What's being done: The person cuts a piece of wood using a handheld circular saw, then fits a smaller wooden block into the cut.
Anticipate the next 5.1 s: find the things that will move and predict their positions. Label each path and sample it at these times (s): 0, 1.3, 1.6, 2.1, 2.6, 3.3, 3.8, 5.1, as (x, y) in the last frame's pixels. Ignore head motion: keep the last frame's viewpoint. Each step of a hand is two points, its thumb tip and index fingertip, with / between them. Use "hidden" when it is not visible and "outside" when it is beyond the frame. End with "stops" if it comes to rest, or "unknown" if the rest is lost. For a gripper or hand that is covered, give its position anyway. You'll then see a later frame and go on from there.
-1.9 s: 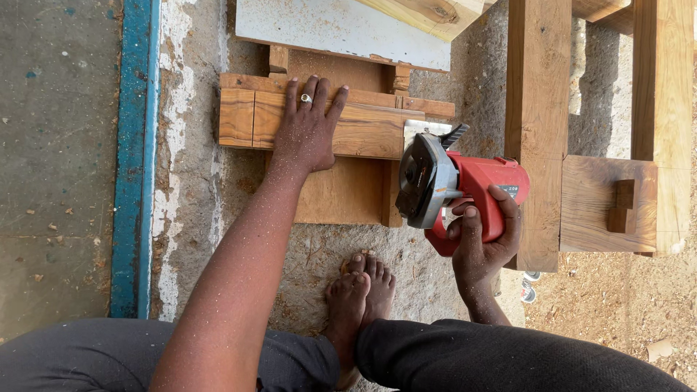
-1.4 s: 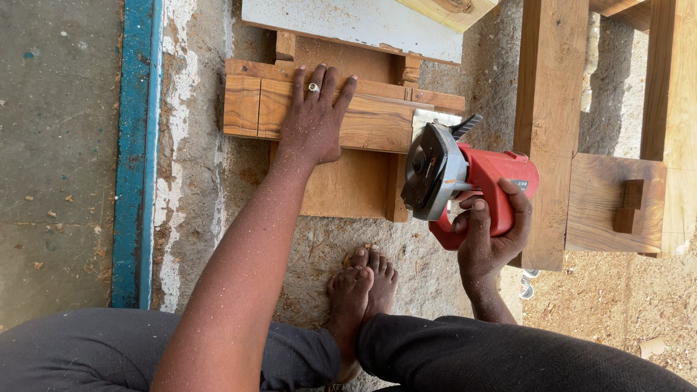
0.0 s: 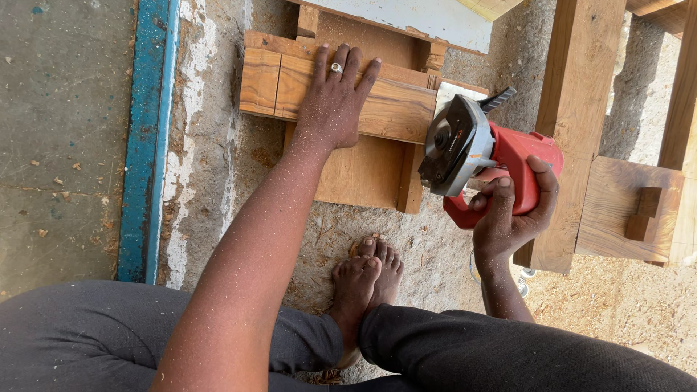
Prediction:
red handheld circular saw: (487, 156) (491, 115) (497, 82) (626, 141) (640, 133) (634, 142) (512, 183) (491, 163)
orange-brown wooden plank with pale underside: (347, 97) (344, 95) (345, 95) (342, 99) (347, 112) (351, 107) (352, 103) (348, 102)
left hand: (342, 119)/(375, 56) (340, 117)/(372, 54) (338, 119)/(371, 53) (339, 121)/(380, 59) (358, 131)/(375, 107) (367, 150)/(381, 69) (358, 143)/(383, 69) (355, 139)/(380, 71)
right hand: (508, 177)/(531, 159) (512, 134)/(535, 117) (525, 97)/(548, 76) (664, 161)/outside (669, 165)/outside (662, 166)/outside (530, 201)/(555, 173) (510, 186)/(533, 166)

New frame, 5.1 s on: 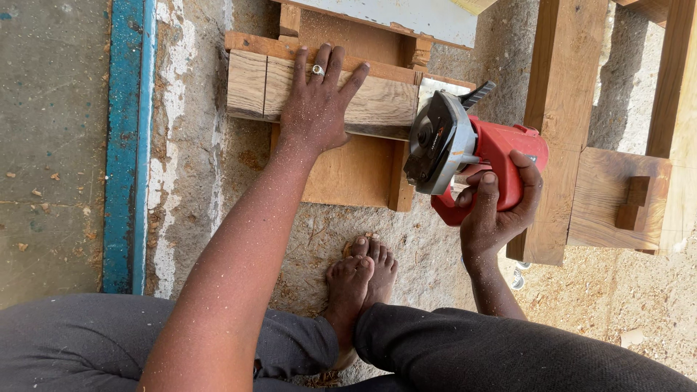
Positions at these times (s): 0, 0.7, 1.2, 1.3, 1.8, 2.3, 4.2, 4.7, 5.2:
red handheld circular saw: (473, 151) (472, 135) (471, 121) (472, 115) (471, 71) (623, 123) hidden hidden hidden
orange-brown wooden plank with pale underside: (333, 97) (334, 93) (333, 91) (332, 91) (333, 93) (329, 89) outside outside outside
left hand: (342, 134)/(363, 64) (343, 132)/(363, 63) (344, 131)/(361, 63) (342, 129)/(361, 61) (341, 134)/(359, 62) (342, 135)/(359, 59) outside outside outside
right hand: (492, 173)/(514, 153) (492, 156)/(512, 141) (492, 140)/(513, 122) (494, 134)/(515, 118) (503, 86)/(529, 59) (664, 137)/(694, 113) unknown

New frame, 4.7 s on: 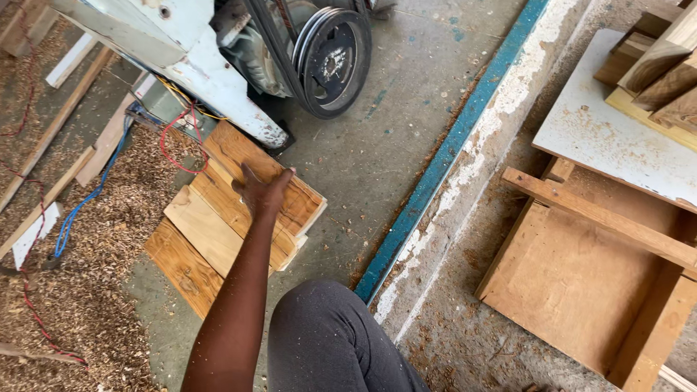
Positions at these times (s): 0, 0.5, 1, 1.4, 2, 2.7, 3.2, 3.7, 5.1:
orange-brown wooden plank with pale underside: (265, 179) (250, 173) hidden hidden hidden hidden hidden hidden hidden
light wooden plank with dark streaks: hidden hidden outside outside outside (606, 268) (575, 241) (567, 244) (558, 242)
left hand: (293, 170)/(237, 164) (277, 166)/(223, 164) outside/(693, 88) outside outside (587, 307)/(608, 246) (572, 289)/(605, 225) stops

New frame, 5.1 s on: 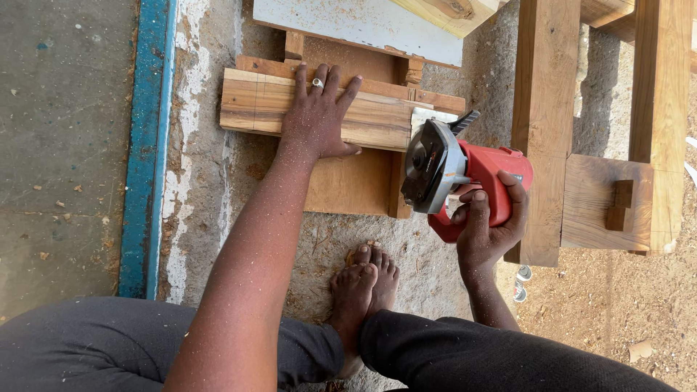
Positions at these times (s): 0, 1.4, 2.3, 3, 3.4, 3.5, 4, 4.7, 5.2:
red handheld circular saw: (465, 176) (464, 148) (464, 124) (540, 123) (627, 150) (633, 153) (624, 170) (476, 190) (464, 178)
light wooden plank with dark streaks: (326, 112) (324, 111) (321, 110) (320, 109) (323, 141) (327, 134) (324, 130) (324, 115) (320, 115)
left hand: (354, 155)/(355, 76) (350, 153)/(354, 77) (351, 152)/(352, 75) (338, 148)/(339, 78) (342, 151)/(357, 132) (342, 140)/(358, 122) (338, 158)/(350, 114) (339, 148)/(365, 84) (338, 146)/(362, 84)
right hand: (481, 191)/(498, 174) (484, 164)/(502, 148) (484, 137)/(503, 122) (580, 144)/(608, 123) (664, 189)/outside (671, 190)/outside (659, 200)/(696, 183) (490, 211)/(512, 186) (476, 200)/(494, 182)

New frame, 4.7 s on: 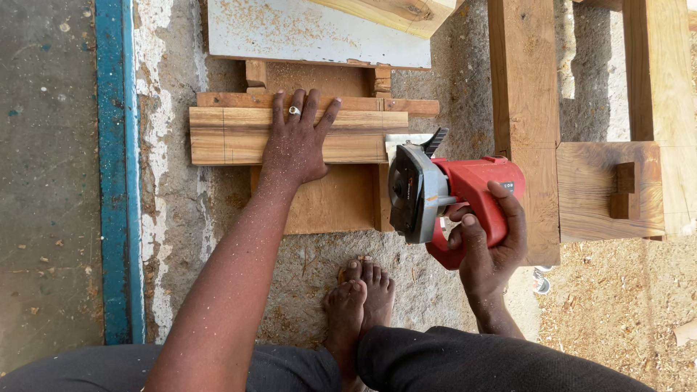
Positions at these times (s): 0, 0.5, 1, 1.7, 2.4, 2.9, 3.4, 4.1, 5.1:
red handheld circular saw: (453, 197) (441, 185) (437, 186) (433, 168) (431, 144) (426, 122) (494, 95) (566, 115) (596, 120)
left hand: (321, 166)/(335, 100) (321, 163)/(334, 100) (318, 160)/(333, 101) (318, 162)/(333, 102) (320, 155)/(332, 101) (318, 155)/(330, 100) (321, 163)/(324, 95) (320, 174)/(321, 102) (298, 136)/(256, 133)
right hand: (471, 218)/(491, 188) (455, 207)/(472, 186) (452, 206)/(469, 184) (452, 184)/(470, 163) (453, 160)/(468, 141) (449, 133)/(464, 114) (541, 96)/(563, 68) (599, 134)/(627, 106) (612, 139)/(646, 111)

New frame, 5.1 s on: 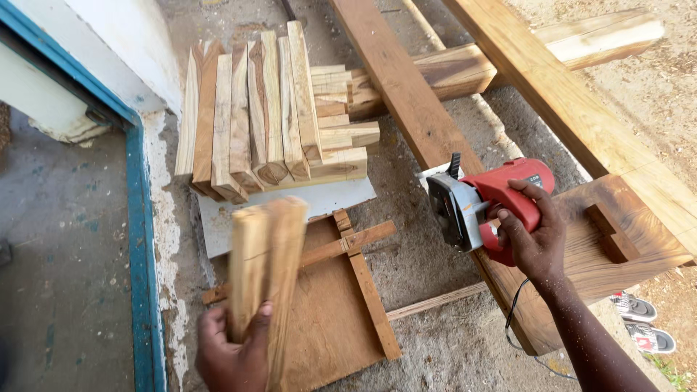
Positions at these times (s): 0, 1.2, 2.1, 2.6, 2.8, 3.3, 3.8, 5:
red handheld circular saw: (487, 206) (469, 252) (400, 306) (395, 302) (393, 299) (388, 292) (384, 282) (372, 245)
light wooden plank with dark streaks: (265, 296) (297, 300) (289, 291) (291, 293) stops
left hand: (263, 308)/(237, 315) (291, 313)/(294, 314) (311, 315)/(294, 252) (311, 316)/(295, 254) (311, 315)/(295, 253) (313, 316)/(296, 254) stops
right hand: (507, 214)/(516, 187) (489, 251)/(497, 217) (418, 328)/(422, 300) (412, 319)/(416, 293) (408, 313)/(414, 289) (402, 302)/(408, 280) (399, 293)/(405, 271) (387, 248)/(390, 230)

